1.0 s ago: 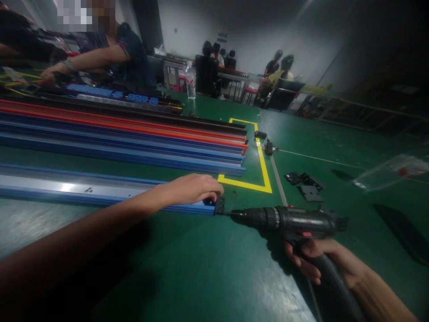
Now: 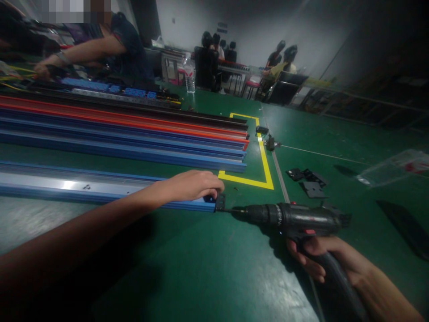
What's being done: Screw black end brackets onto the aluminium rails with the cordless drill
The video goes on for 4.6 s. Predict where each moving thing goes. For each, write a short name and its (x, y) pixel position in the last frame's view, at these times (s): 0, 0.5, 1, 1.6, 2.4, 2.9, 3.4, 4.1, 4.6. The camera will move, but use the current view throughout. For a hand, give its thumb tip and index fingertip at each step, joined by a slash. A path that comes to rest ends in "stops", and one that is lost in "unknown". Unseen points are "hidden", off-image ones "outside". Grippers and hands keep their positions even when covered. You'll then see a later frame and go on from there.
left hand: (216, 193)/(220, 195) (216, 193)/(220, 196) (216, 193)/(220, 195) (216, 193)/(220, 195) (216, 193)/(220, 195) (216, 192)/(220, 196) (217, 192)/(220, 196) (218, 198)/(224, 203) (219, 198)/(216, 208)

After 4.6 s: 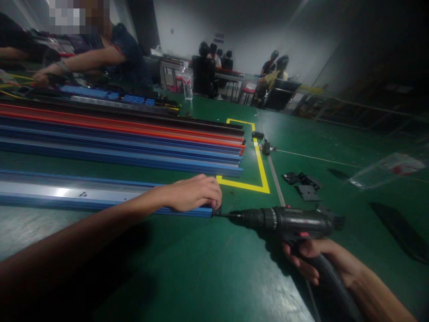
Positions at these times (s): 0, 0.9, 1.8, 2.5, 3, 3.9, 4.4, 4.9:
left hand: (216, 203)/(214, 213) (210, 230)/(214, 215) (213, 222)/(212, 215) (213, 222)/(212, 215) (213, 222)/(212, 215) (216, 227)/(213, 215) (223, 203)/(214, 212) (223, 203)/(214, 212)

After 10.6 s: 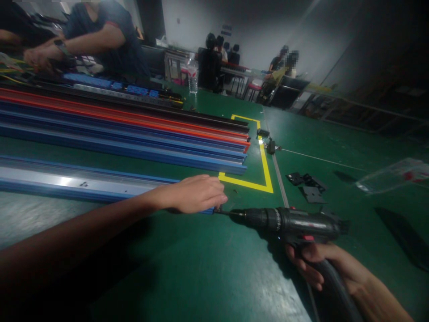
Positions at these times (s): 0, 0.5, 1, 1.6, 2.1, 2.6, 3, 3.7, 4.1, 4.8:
black cordless drill: (302, 225) (302, 225) (302, 225) (303, 225) (315, 224) (312, 228) (311, 225) (306, 226) stops
left hand: (226, 201)/(217, 208) (226, 201)/(216, 209) (227, 192)/(225, 199) (226, 181)/(223, 186) (236, 196)/(239, 193) (238, 198)/(238, 199) (234, 190)/(239, 198) (226, 184)/(230, 189) (208, 208)/(211, 209) (204, 215)/(205, 213)
right hand: (304, 254)/(291, 254) (304, 255)/(291, 254) (306, 255)/(290, 253) (305, 254)/(287, 253) (319, 256)/(298, 250) (316, 262)/(293, 256) (313, 256)/(289, 251) (308, 257)/(286, 253) (302, 258)/(282, 256) (310, 259)/(285, 258)

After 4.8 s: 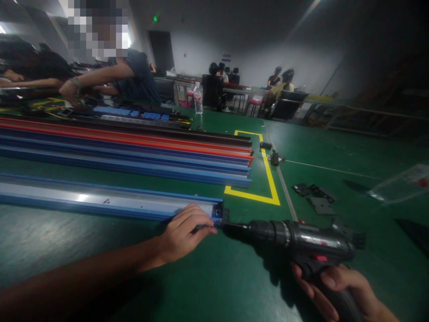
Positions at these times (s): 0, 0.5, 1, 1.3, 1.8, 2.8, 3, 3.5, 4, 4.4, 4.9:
black cordless drill: (314, 242) (315, 243) (314, 243) (314, 244) (314, 243) (318, 244) (322, 234) (323, 230) (317, 230) stops
blue aluminium rail with black end bracket: (116, 201) (116, 202) (116, 202) (116, 202) (116, 202) (115, 203) (114, 203) (117, 203) (115, 207) (110, 216) (115, 209)
left hand: (213, 229)/(213, 226) (215, 234)/(211, 231) (211, 227)/(213, 229) (210, 226)/(213, 228) (211, 227)/(214, 227) (215, 243)/(208, 213) (215, 234)/(210, 213) (212, 229)/(225, 214) (209, 232)/(219, 220) (207, 246)/(222, 233) (214, 243)/(221, 212)
right hand: (323, 275)/(297, 275) (323, 278)/(297, 277) (322, 280)/(296, 277) (324, 280)/(296, 277) (325, 280)/(296, 275) (327, 281)/(298, 275) (328, 267)/(302, 260) (323, 255)/(301, 248) (318, 256)/(297, 251) (320, 256)/(297, 251) (320, 259)/(296, 253)

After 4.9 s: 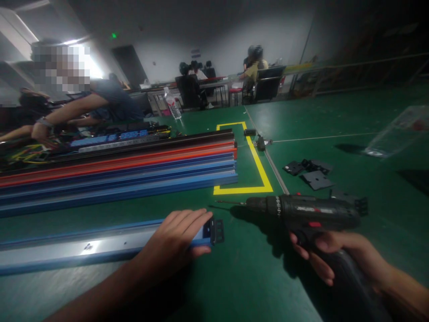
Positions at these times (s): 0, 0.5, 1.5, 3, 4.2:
black cordless drill: (310, 212) (309, 212) (310, 214) (303, 213) (292, 199)
blue aluminium rail with black end bracket: (100, 245) (99, 244) (91, 247) (88, 246) (78, 249)
right hand: (318, 242)/(294, 241) (322, 244)/(296, 242) (322, 243)/(300, 246) (319, 241)/(294, 243) (306, 218)/(294, 228)

